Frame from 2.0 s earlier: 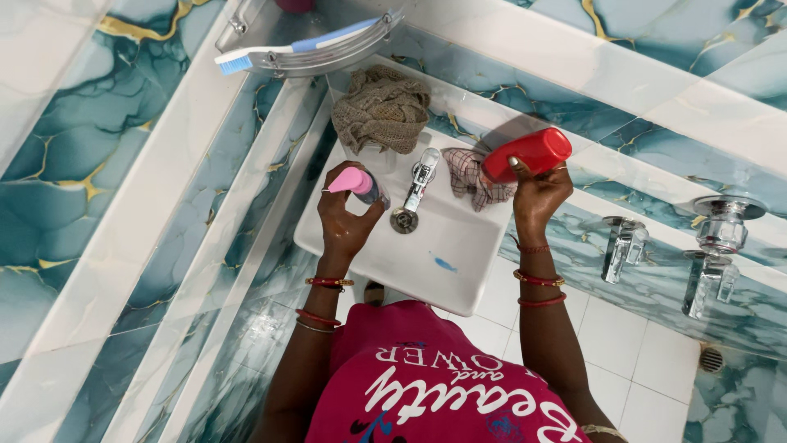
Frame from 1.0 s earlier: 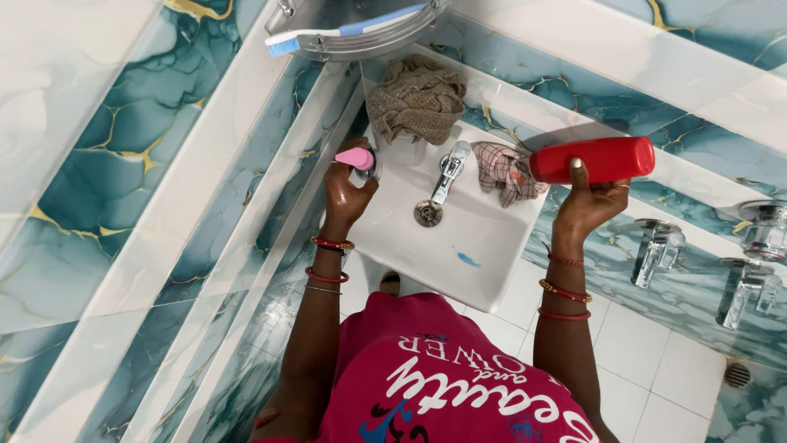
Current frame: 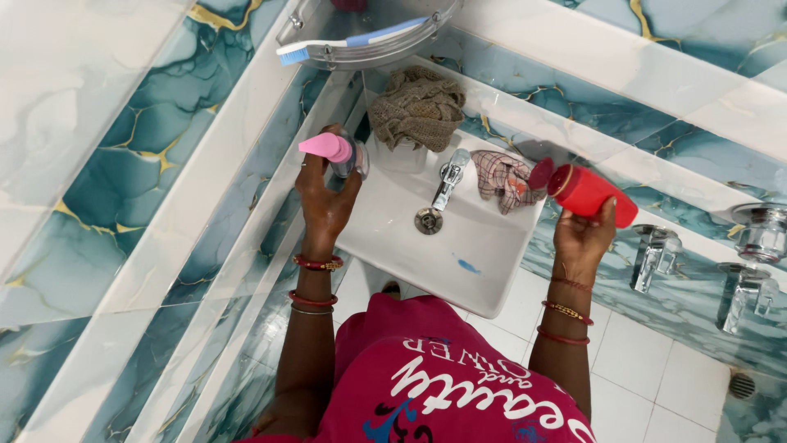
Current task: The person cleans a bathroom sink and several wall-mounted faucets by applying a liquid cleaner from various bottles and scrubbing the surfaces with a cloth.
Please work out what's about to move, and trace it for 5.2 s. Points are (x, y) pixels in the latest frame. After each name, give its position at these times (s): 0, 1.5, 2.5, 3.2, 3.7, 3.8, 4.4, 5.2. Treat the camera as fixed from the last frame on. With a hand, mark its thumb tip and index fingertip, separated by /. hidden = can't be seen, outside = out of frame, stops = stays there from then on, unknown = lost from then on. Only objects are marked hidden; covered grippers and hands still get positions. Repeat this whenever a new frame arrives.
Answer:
red plastic bottle: (592, 196) (560, 202) (469, 195) (395, 136) (336, 23) outside outside (309, 9)
dark bottle with pink pump: (342, 154) hidden outside stops
pink checkered cloth: (505, 178) (505, 178) (505, 178) (505, 178) (505, 178) (505, 178) (482, 174) (453, 196)
right hand: (617, 201)/(602, 191) (589, 197)/(561, 185) (505, 211)/(513, 190) (470, 210)/(469, 180) (499, 207)/(500, 194) (501, 206)/(501, 194) (497, 179)/(530, 172) (455, 198)/(451, 192)

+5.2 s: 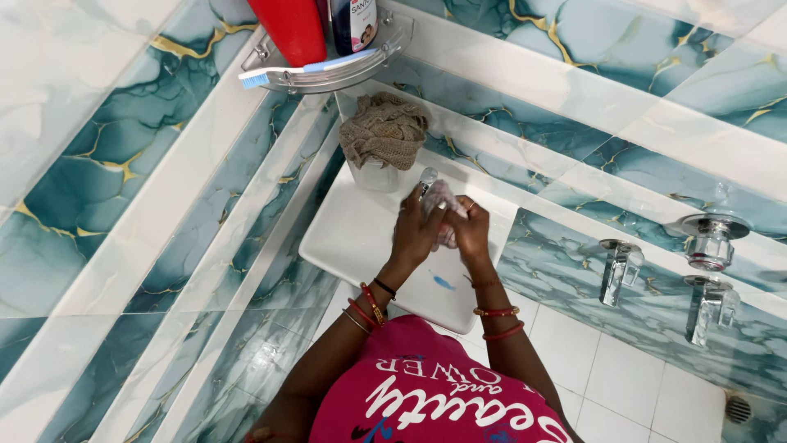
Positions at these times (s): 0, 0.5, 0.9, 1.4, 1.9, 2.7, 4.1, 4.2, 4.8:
pink checkered cloth: (443, 209) (451, 242) (439, 240) (465, 225) (477, 224) (413, 179) (406, 170) (414, 158) (419, 198)
left hand: (437, 203)/(426, 183) (441, 218)/(444, 219) (422, 206)/(428, 225) (465, 225)/(451, 187) (457, 224)/(463, 206) (407, 221)/(403, 205) (416, 211)/(419, 195) (415, 211)/(416, 194) (415, 217)/(421, 201)
right hand: (446, 212)/(443, 206) (450, 219)/(445, 211) (437, 240)/(431, 225) (464, 228)/(457, 212) (480, 231)/(469, 223) (421, 202)/(419, 174) (422, 174)/(424, 166) (432, 167)/(436, 158) (437, 195)/(440, 186)

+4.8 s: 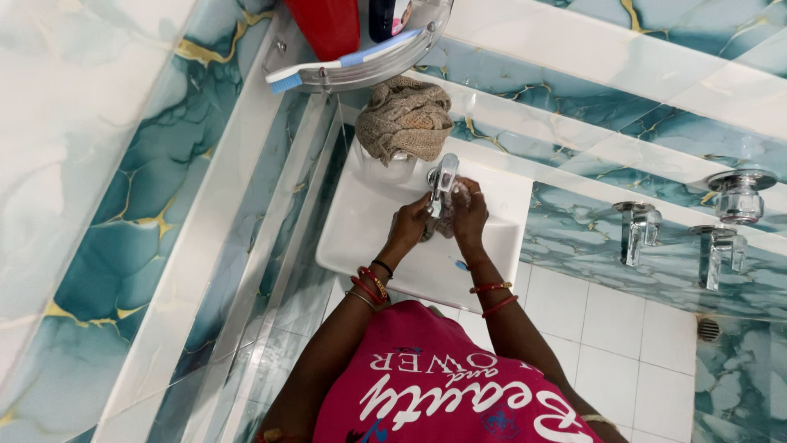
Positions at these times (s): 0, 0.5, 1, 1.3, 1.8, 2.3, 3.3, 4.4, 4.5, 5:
pink checkered cloth: (453, 203) (449, 215) (437, 236) (439, 213) (435, 228) (438, 192) (439, 218) (722, 189) (729, 184) (708, 188)
left hand: (427, 213)/(430, 195) (428, 212)/(432, 190) (425, 212)/(433, 191) (425, 209)/(432, 190) (421, 206)/(434, 208) (425, 209)/(429, 196) (430, 238)/(438, 239) (701, 208)/(704, 181) (699, 195)/(701, 172) (666, 183)/(674, 169)
right hand: (457, 192)/(457, 181) (447, 207)/(452, 196) (436, 218)/(440, 205) (437, 208)/(441, 196) (434, 221)/(438, 209) (431, 193)/(436, 177) (435, 213)/(441, 197) (714, 190)/(736, 174) (720, 184)/(741, 173) (706, 191)/(721, 180)

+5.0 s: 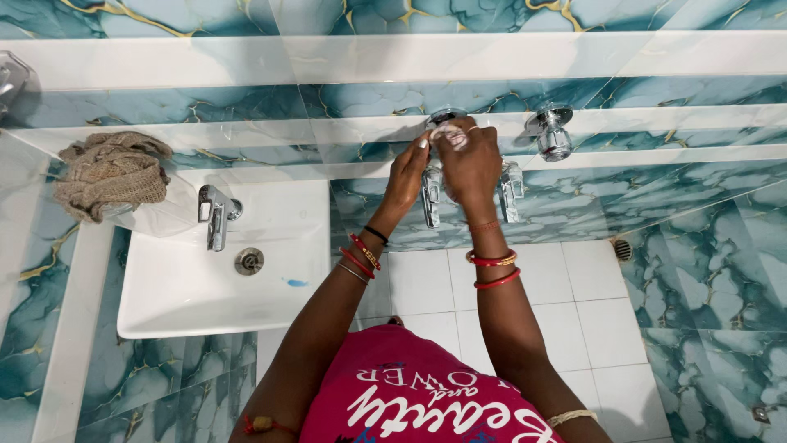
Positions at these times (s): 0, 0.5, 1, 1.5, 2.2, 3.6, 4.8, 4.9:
pink checkered cloth: (450, 137) (447, 148) (440, 199) (465, 173) (447, 177) (432, 208) (429, 248) (426, 253)
left hand: (421, 143)/(431, 128) (437, 148)/(442, 139) (482, 155)/(480, 148) (467, 158)/(481, 142) (435, 163)/(447, 130) (409, 203)/(418, 204) (430, 219)/(422, 198) (429, 221)/(419, 198)
right hand: (447, 140)/(457, 126) (443, 153)/(462, 129) (461, 164)/(438, 157) (479, 140)/(475, 130) (470, 138)/(468, 132) (420, 218)/(422, 192) (434, 215)/(425, 216) (434, 216)/(426, 219)

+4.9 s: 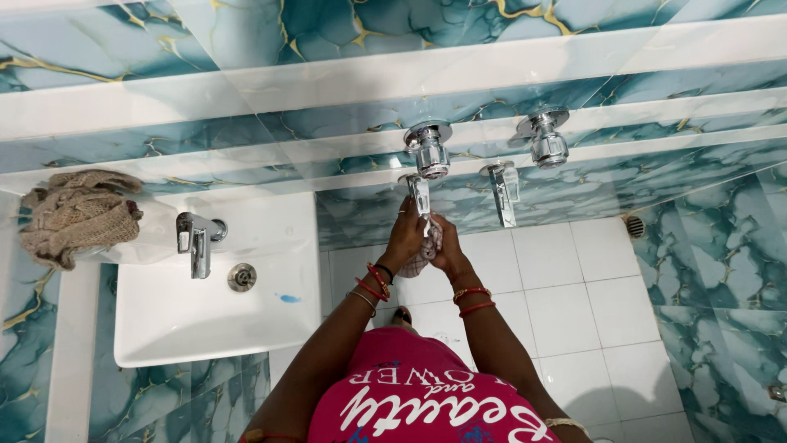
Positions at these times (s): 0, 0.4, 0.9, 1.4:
pink checkered cloth: (424, 249) (435, 205) (432, 223) (431, 224)
left hand: (426, 216)/(416, 193) (422, 204)/(420, 188) (424, 207)/(429, 206) (425, 213)/(431, 217)
right hand: (432, 211)/(424, 214) (431, 201)/(435, 186) (427, 231)/(434, 205) (427, 238)/(435, 204)

